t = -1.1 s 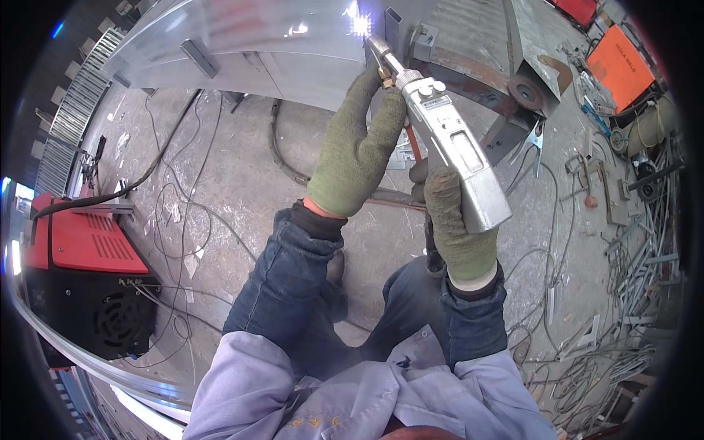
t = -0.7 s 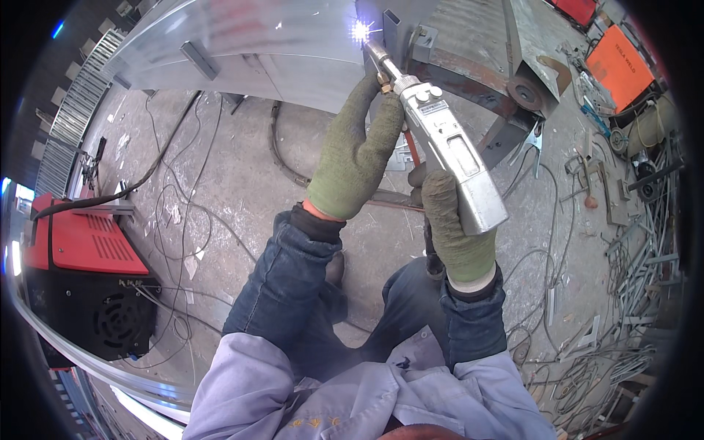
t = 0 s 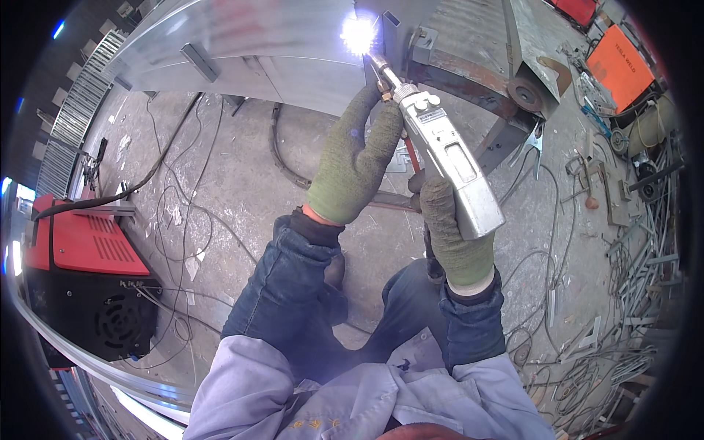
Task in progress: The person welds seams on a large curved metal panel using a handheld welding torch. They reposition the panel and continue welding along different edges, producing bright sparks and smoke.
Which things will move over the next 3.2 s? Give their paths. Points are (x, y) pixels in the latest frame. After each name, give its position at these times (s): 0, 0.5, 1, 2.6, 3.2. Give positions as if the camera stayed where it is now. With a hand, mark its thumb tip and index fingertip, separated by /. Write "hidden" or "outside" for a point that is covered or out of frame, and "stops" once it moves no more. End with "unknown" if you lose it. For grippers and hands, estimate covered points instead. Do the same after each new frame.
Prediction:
silver handheld welding torch: (441, 152) (441, 155) (442, 156) (438, 160) (475, 227)
left hand: (402, 110)/(395, 84) (405, 130)/(400, 92) (397, 115)/(399, 94) (402, 129)/(393, 105) (427, 226)/(414, 204)
right hand: (431, 180)/(427, 167) (430, 183)/(428, 170) (431, 183)/(430, 168) (414, 193)/(425, 171) (459, 247)/(471, 224)

